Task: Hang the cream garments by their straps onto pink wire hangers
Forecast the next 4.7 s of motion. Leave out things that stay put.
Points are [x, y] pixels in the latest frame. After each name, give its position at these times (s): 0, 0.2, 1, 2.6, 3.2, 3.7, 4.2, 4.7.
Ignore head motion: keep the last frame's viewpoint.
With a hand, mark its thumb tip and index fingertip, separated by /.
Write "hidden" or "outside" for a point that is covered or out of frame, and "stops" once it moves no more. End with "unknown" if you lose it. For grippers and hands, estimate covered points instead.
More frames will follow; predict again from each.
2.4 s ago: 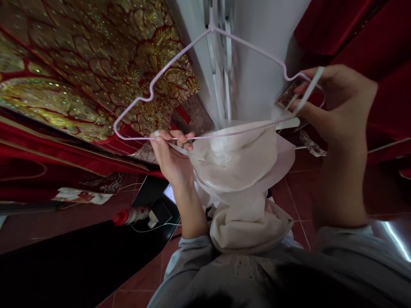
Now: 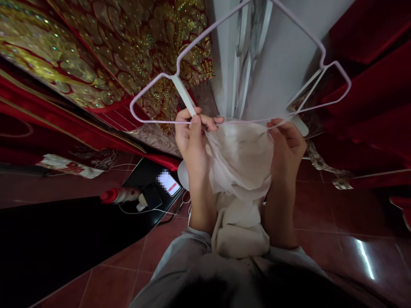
left hand: [194, 102]/[197, 111] [193, 104]/[197, 113] [198, 108]/[195, 117] [132, 87]/[154, 93] [190, 105]/[187, 122] [194, 110]/[185, 124] [190, 123]/[189, 118] [163, 112]/[139, 84]
right hand: [275, 127]/[276, 124] [281, 128]/[282, 126] [326, 130]/[338, 114] [230, 135]/[221, 126] [355, 106]/[376, 95] [319, 103]/[347, 88] [243, 129]/[238, 124] [244, 128]/[240, 124]

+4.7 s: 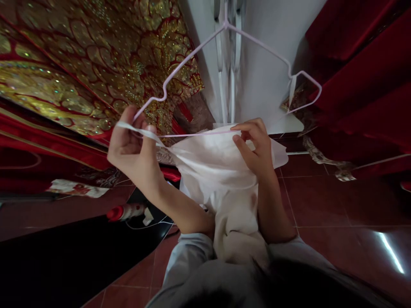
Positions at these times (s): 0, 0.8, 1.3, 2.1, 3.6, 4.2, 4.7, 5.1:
left hand: [156, 131]/[132, 110] [177, 124]/[180, 126] [179, 122]/[184, 129] [177, 126]/[183, 130] [166, 122]/[156, 115] [125, 129]/[105, 116] [120, 137]/[113, 124] [164, 123]/[177, 131]
right hand: [234, 136]/[230, 132] [235, 136]/[231, 130] [264, 130]/[272, 106] [250, 127]/[254, 127] [242, 131]/[244, 137] [243, 132]/[245, 138] [241, 134]/[246, 138] [248, 131]/[254, 122]

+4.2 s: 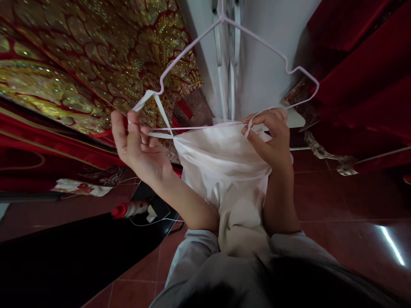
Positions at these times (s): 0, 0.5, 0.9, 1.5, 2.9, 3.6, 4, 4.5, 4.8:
left hand: [126, 128]/[106, 115] [122, 135]/[115, 123] [164, 120]/[178, 128] [164, 119]/[176, 129] [171, 118]/[182, 130] [139, 142]/[131, 135] [163, 123]/[144, 110] [168, 125]/[159, 115] [180, 124]/[182, 126]
right hand: [244, 128]/[246, 134] [241, 130]/[247, 134] [249, 127]/[255, 118] [281, 104]/[300, 85] [301, 91]/[298, 75] [231, 135]/[224, 128] stops

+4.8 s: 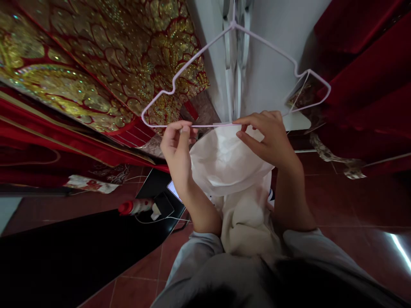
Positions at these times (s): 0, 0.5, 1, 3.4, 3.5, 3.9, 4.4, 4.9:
cream strappy garment: [235, 181] [234, 182] [235, 184] [242, 183] [244, 180] [242, 183] [241, 180] [237, 180]
left hand: [189, 123]/[190, 125] [179, 127]/[182, 137] [180, 127]/[178, 126] [126, 117]/[157, 122] [121, 114]/[158, 122] [141, 114]/[165, 121] [203, 133]/[208, 137] [140, 129]/[136, 121]
right hand: [236, 134]/[232, 128] [235, 133]/[231, 128] [233, 133]/[230, 127] [286, 83]/[294, 50] [278, 83]/[287, 50] [250, 132]/[247, 112] [253, 127]/[249, 110] [248, 128]/[249, 108]

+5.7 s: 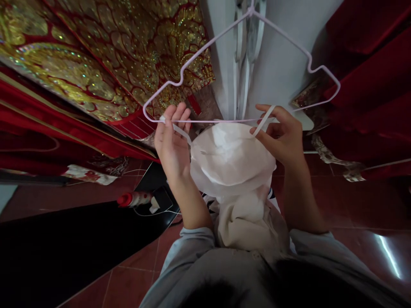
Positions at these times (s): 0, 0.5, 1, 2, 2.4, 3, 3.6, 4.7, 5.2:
pink wire hanger: [245, 75] [248, 75] [253, 76] [253, 76] [255, 76] [255, 75] [250, 74] [243, 77] [251, 76]
cream strappy garment: [238, 181] [240, 180] [243, 180] [237, 180] [238, 179] [239, 179] [243, 178] [246, 176] [244, 180]
left hand: [165, 115]/[173, 111] [171, 107]/[177, 121] [171, 112]/[180, 126] [155, 130]/[155, 121] [163, 113]/[155, 101] [166, 100]/[172, 109] [145, 110]/[166, 125] [141, 107]/[162, 121] [160, 114]/[174, 122]
right hand: [248, 131]/[253, 108] [288, 115]/[307, 95] [292, 106]/[312, 81] [248, 129]/[247, 108] [251, 129]/[247, 110] [251, 128]/[250, 106] [288, 104]/[298, 93] [285, 96]/[300, 81] [243, 134]/[238, 123]

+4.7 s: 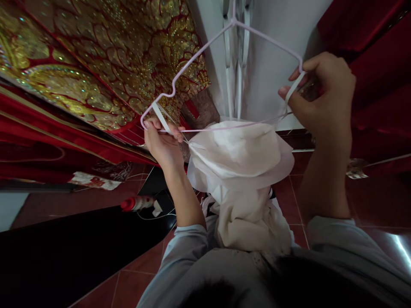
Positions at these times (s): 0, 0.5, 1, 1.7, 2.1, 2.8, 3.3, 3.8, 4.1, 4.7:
pink wire hanger: [234, 82] [241, 81] [235, 82] [235, 82] [238, 81] [242, 79] [248, 79] [256, 79] [247, 78] [247, 80]
left hand: [138, 116]/[159, 128] [156, 122]/[171, 127] [161, 124]/[177, 138] [165, 119]/[180, 123] [169, 116]/[180, 131] [169, 117]/[177, 130] [174, 116]/[184, 131] [201, 132]/[200, 136] [184, 137]/[185, 129] [178, 105]/[177, 115]
right hand: [277, 98]/[289, 83] [238, 137]/[233, 126] [236, 137]/[231, 126] [236, 137]/[231, 124] [279, 113]/[276, 104] [311, 110]/[340, 84] [276, 123]/[304, 85] [251, 129]/[252, 107] [248, 131]/[251, 105] [248, 130]/[258, 104]

